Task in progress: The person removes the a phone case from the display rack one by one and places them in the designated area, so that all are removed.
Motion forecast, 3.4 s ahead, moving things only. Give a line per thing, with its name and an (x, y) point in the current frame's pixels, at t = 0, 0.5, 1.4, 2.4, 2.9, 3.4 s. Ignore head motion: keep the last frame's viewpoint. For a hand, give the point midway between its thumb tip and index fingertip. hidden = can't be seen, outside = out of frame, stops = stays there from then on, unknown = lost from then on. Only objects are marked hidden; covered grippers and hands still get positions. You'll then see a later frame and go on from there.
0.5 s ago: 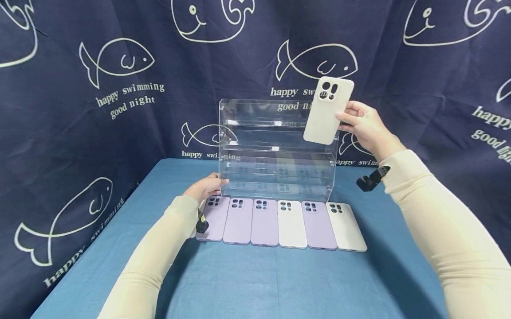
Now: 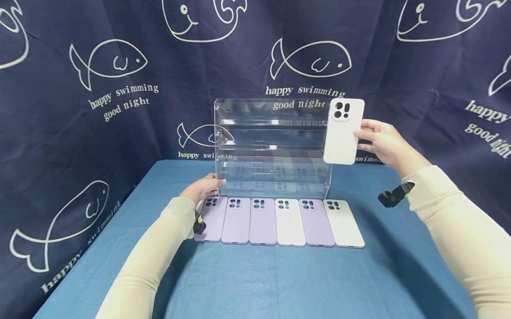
white phone case: (343, 131) (359, 158) (370, 195) (373, 222) stops
right hand: (357, 128) (374, 156) (383, 191) (386, 215) (385, 217) unknown

